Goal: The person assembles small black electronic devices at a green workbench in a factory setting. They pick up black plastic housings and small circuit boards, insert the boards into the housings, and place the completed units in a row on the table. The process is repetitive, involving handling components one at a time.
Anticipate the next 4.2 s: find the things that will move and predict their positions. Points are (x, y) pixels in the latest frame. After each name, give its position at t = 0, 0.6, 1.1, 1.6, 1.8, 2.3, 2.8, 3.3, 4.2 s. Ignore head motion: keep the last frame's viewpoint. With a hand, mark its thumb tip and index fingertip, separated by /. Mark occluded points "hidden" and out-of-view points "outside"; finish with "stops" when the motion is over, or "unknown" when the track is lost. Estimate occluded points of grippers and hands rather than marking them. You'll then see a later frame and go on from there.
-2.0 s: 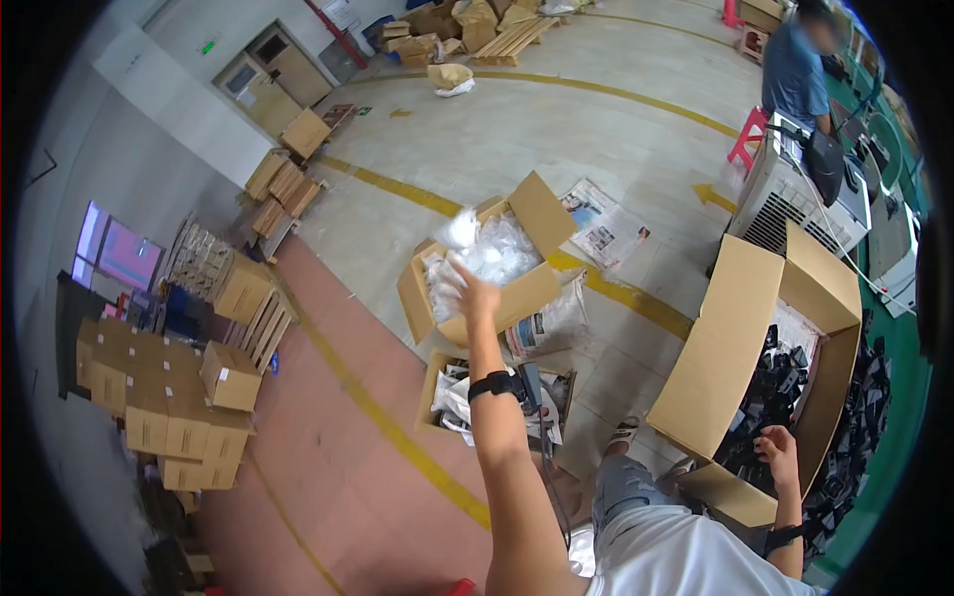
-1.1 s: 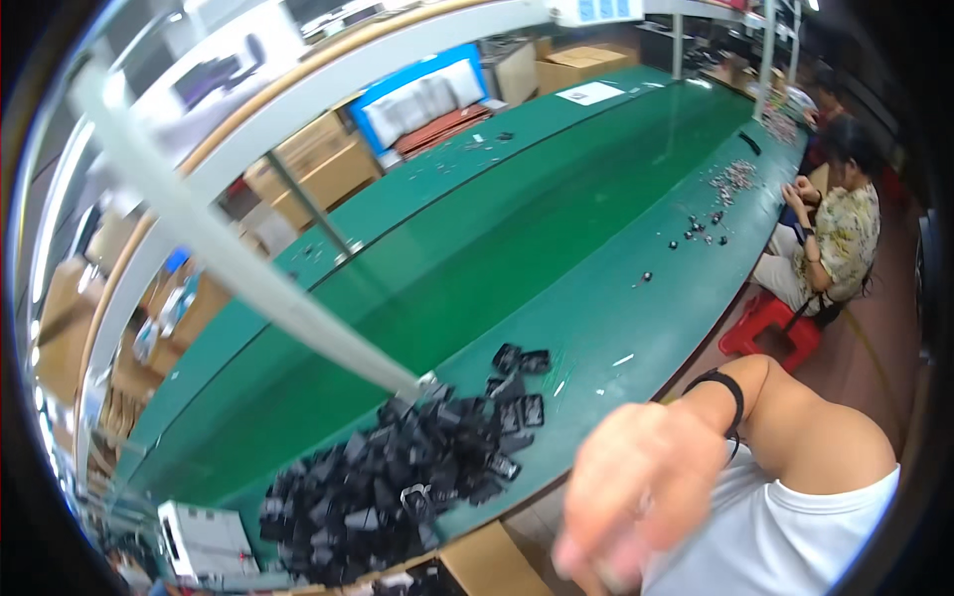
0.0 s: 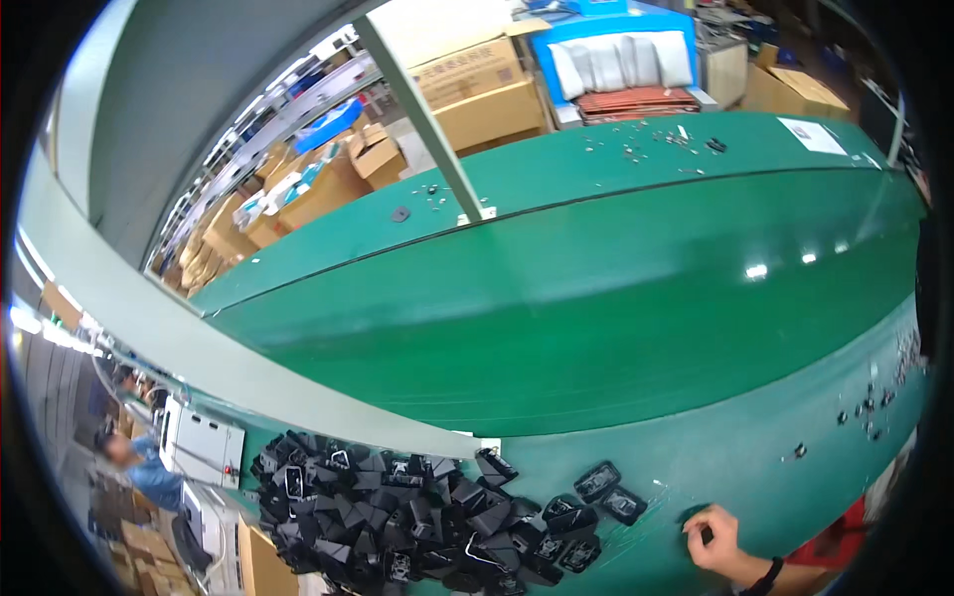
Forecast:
black plastic housing: (623, 505) (623, 505) (623, 505) (624, 510) (620, 496) (707, 505) (699, 484) (692, 502) (693, 507)
small wired circuit board: (801, 450) (801, 450) (801, 450) (801, 450) (801, 450) (768, 454) (738, 454) (704, 483) (704, 503)
left hand: (614, 568)/(596, 558) (638, 565)/(623, 554) outside/(661, 571) (626, 513)/(613, 480) (611, 505)/(616, 478) (681, 521)/(689, 507) (692, 490)/(690, 468) (700, 493)/(701, 474) (698, 492)/(693, 491)
right hand: (692, 527)/(691, 529) (699, 500)/(697, 503) (687, 495)/(682, 492) (748, 480)/(744, 479) (750, 486)/(745, 480) (759, 467)/(765, 442) (736, 464)/(736, 448) (708, 487)/(704, 471) (708, 507)/(700, 491)

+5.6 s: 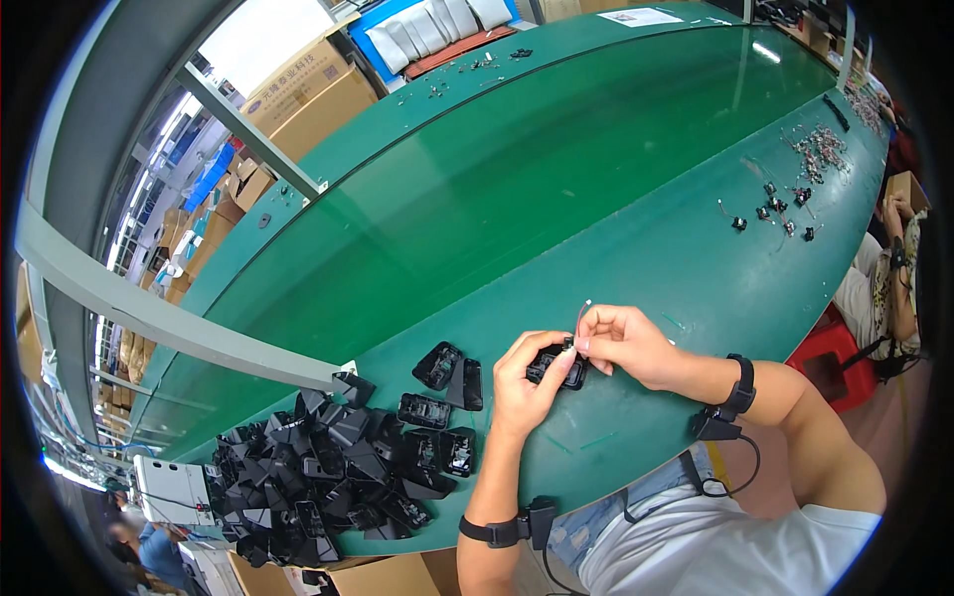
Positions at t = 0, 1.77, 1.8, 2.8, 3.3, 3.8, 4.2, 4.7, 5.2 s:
black plastic housing: (556, 367) (549, 378) (548, 374) (519, 261) (514, 245) stops
black plastic housing: (465, 383) (465, 383) (465, 383) (453, 360) (473, 357) (537, 364) (548, 349) (552, 340) (516, 356)
small wired circuit board: (739, 223) (739, 223) (739, 223) (739, 223) (739, 223) (735, 215) (634, 263) (580, 300) (570, 328)
left hand: (570, 352)/(563, 334) (523, 331)/(538, 322) (520, 330)/(536, 321) (466, 338)/(439, 335) (485, 374)/(460, 348) (524, 343)/(542, 326) (575, 370)/(539, 303) (561, 372)/(550, 305) (517, 346)/(515, 324)
right hand: (578, 344)/(580, 344) (571, 409)/(561, 388) (572, 405)/(563, 385) (539, 287)/(530, 264) (600, 234)/(585, 200) (733, 221)/(734, 210) (629, 264)/(635, 261) (581, 304)/(577, 295) (542, 365)/(535, 357)

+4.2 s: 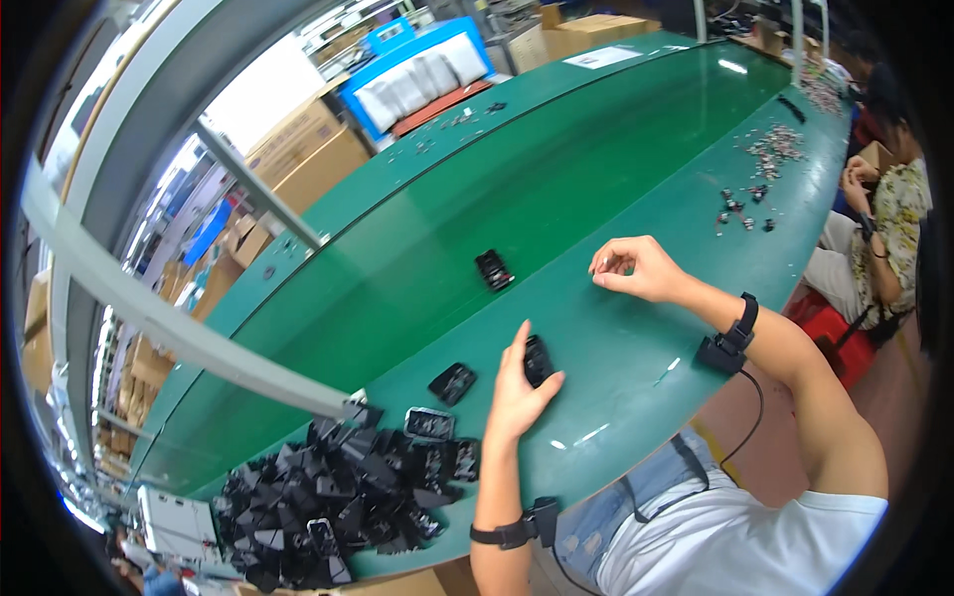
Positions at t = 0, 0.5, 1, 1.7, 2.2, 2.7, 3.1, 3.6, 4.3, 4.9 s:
black plastic housing: (537, 362) (540, 350) (520, 362) (529, 364) (533, 359) (538, 362) (528, 336) (528, 328) (528, 344) (495, 267)
black plastic housing: (452, 383) (452, 383) (452, 383) (452, 383) (452, 383) (452, 383) (452, 383) (452, 383) (452, 383) (466, 361)
small wired circuit board: (599, 273) (557, 302) (549, 324) (536, 357) hidden hidden hidden hidden hidden hidden
left hand: (563, 378)/(524, 322) (550, 381)/(534, 323) (507, 357)/(504, 341) (501, 354)/(531, 342) (483, 350)/(507, 340) (496, 352)/(504, 333) (481, 346)/(493, 331) (503, 355)/(474, 326) (540, 365)/(520, 325) (482, 370)/(451, 352)
right hand: (599, 278)/(603, 274) (559, 314)/(555, 308) (530, 372)/(524, 365) (544, 378)/(538, 371) (540, 395)/(523, 364) (537, 401)/(531, 388) (540, 348)/(532, 355) (554, 312)/(534, 326) (555, 333)/(540, 345) (513, 288)/(504, 260)

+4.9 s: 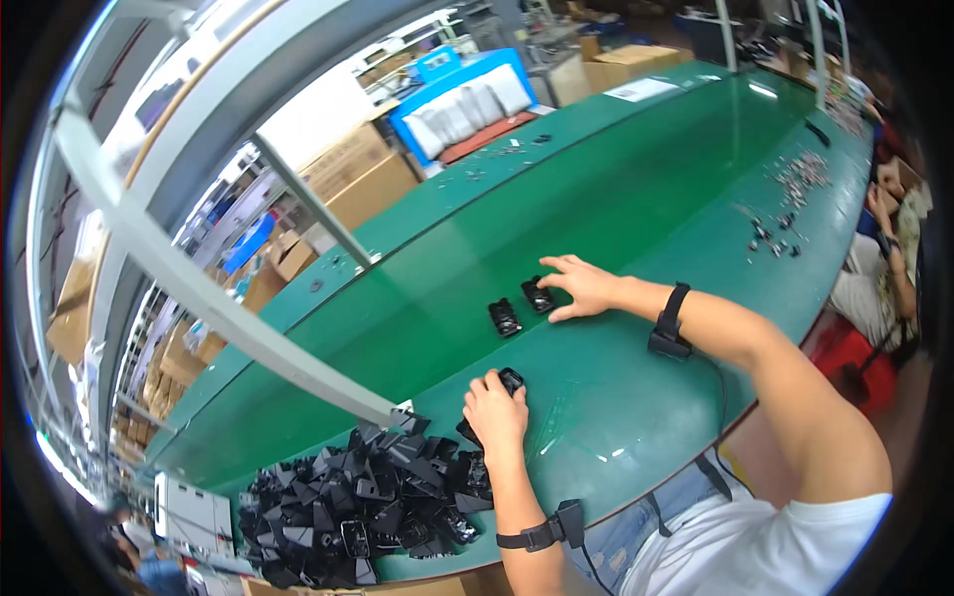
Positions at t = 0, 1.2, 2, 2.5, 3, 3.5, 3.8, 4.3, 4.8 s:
black plastic housing: (538, 295) (508, 312) stops
black plastic housing: (508, 383) (552, 377) (532, 379) (566, 388) (560, 392) (576, 394) (573, 400) (574, 403) (569, 391)
small wired circuit board: hidden (603, 343) (567, 373) (579, 364) (565, 372) (570, 370) (584, 363) (587, 376) (589, 389)
bunch of small wired circuit boards: (766, 240) (597, 361) (593, 352) (593, 352) (593, 352) (593, 352) (593, 352) hidden hidden
left hand: (522, 392)/(493, 375) (565, 371)/(551, 368) (548, 373)/(523, 366) (578, 385)/(567, 370) (569, 387)/(557, 377) (557, 384)/(557, 382) (545, 369)/(552, 362) (542, 367)/(571, 391) (532, 369)/(555, 378)
right hand: (553, 316)/(544, 290) (612, 352)/(591, 344) (571, 376)/(569, 359) (574, 380)/(575, 372) (571, 372)/(568, 370) (573, 374)/(570, 368) (593, 361)/(592, 357) (594, 412)/(595, 402) (599, 389)/(601, 382)

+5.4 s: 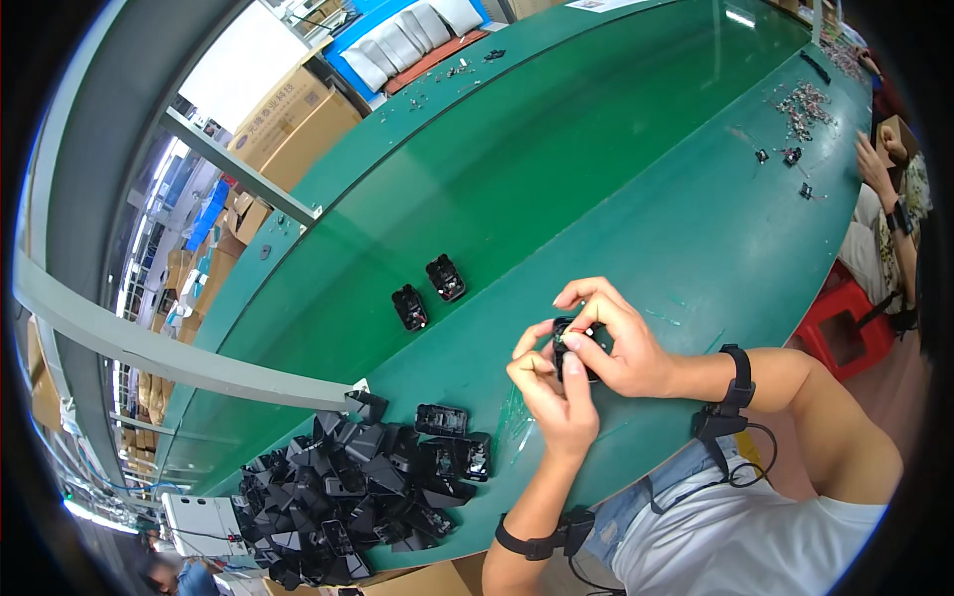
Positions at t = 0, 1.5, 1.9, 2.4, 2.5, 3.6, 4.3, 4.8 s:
black plastic housing: (574, 352) (553, 380) (548, 366) (559, 357) (570, 352) (491, 230) stops
black plastic housing: (441, 420) (441, 420) (441, 420) (441, 420) (441, 420) hidden (504, 377) (509, 363)
small wired circuit board: (568, 338) (560, 357) hidden hidden hidden hidden hidden hidden
left hand: (569, 356)/(550, 361) (510, 327)/(554, 338) (501, 327)/(545, 318) (525, 333)/(538, 315) (525, 326)/(523, 313) (498, 383)/(477, 344) (520, 386)/(493, 336) (527, 368)/(489, 331)
right hand: (569, 342)/(577, 334) (590, 405)/(568, 382) (583, 393)/(579, 372) (588, 373)/(583, 368) (591, 371)/(597, 366) (591, 193)/(570, 168) (722, 190)/(707, 177) (756, 190)/(762, 152)

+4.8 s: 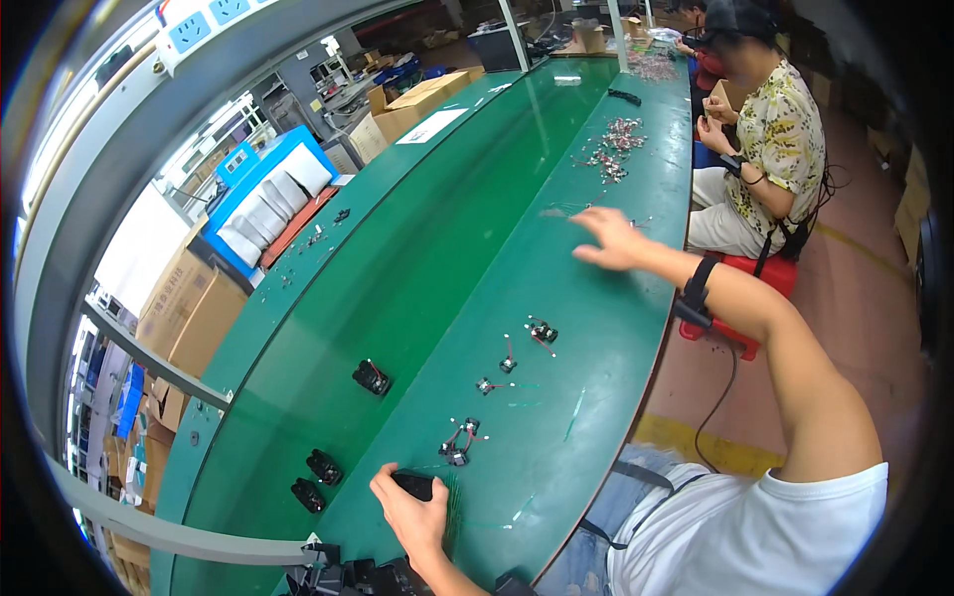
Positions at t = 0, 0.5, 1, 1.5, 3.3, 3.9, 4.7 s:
black plastic housing: (414, 484) (406, 470) (398, 468) (411, 469) (421, 457) (417, 464) (413, 479)
bunch of small wired circuit boards: (541, 331) (498, 380) (469, 446) (472, 449) hidden hidden hidden
small wired circuit board: hidden hidden hidden (440, 396) (437, 458) (435, 469) hidden
left hand: (438, 484)/(393, 466) (435, 469)/(371, 457) (429, 461)/(372, 460) (443, 462)/(390, 461) (479, 465)/(403, 446) (478, 471)/(396, 450) (477, 479)/(395, 452)
right hand: (579, 253)/(573, 217) (514, 374)/(491, 364) (461, 433)/(442, 433) (450, 401)/(444, 382) (446, 459)/(442, 454) (445, 467)/(438, 462) (468, 497)/(440, 482)

